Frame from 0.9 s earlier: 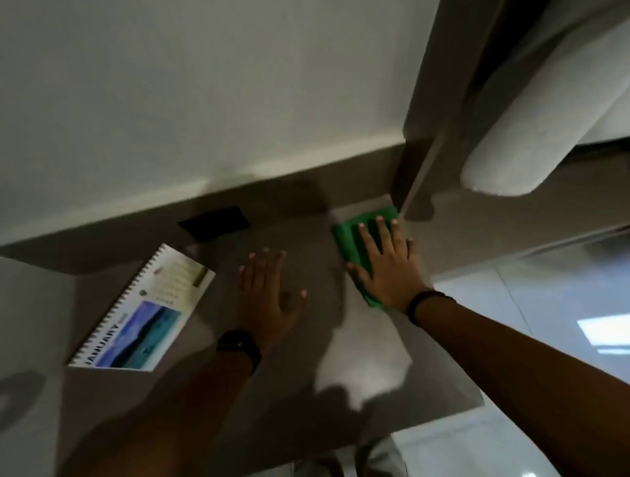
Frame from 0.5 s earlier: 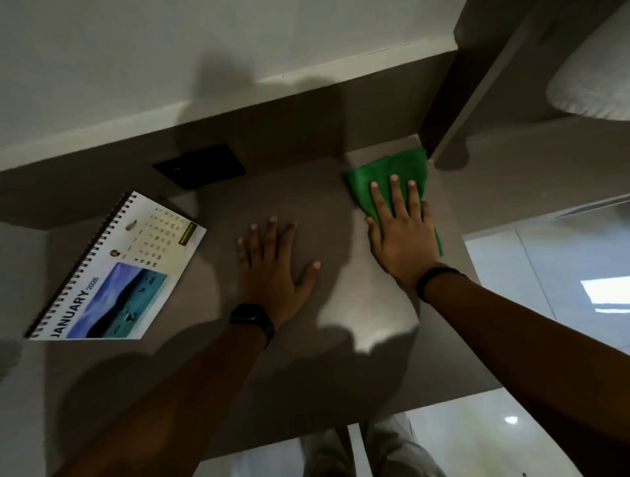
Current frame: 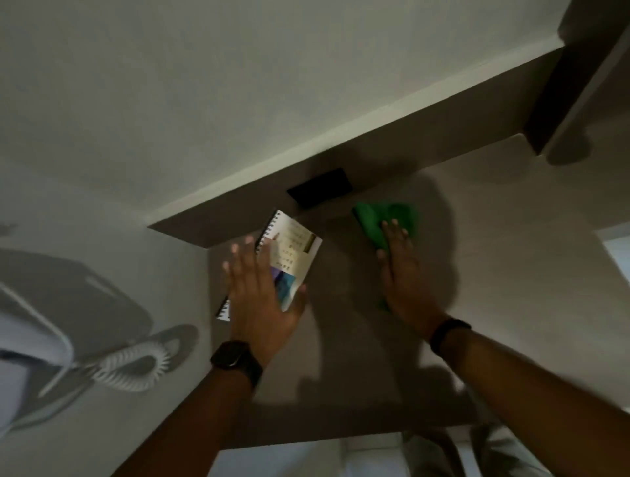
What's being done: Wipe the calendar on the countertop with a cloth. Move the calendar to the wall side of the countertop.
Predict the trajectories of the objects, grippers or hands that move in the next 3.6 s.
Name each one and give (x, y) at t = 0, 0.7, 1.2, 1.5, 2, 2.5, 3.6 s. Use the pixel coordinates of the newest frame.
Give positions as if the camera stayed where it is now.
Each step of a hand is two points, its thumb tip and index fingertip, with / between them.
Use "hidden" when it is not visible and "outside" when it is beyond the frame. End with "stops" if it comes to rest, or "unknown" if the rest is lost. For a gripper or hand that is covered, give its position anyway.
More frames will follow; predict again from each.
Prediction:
green cloth: (388, 241) (298, 259) (297, 242) (297, 249) (296, 236) (285, 255) (405, 228)
left hand: (303, 286)/(263, 242) (265, 294)/(238, 249) (264, 298)/(237, 251) (264, 297)/(237, 251) (266, 299)/(237, 248) (258, 302)/(237, 250) (335, 259)/(306, 212)
right hand: (381, 253)/(386, 225) (280, 278)/(290, 242) (273, 249)/(295, 223) (270, 253)/(296, 230) (269, 242)/(292, 221) (258, 266)/(281, 240) (402, 229)/(407, 197)

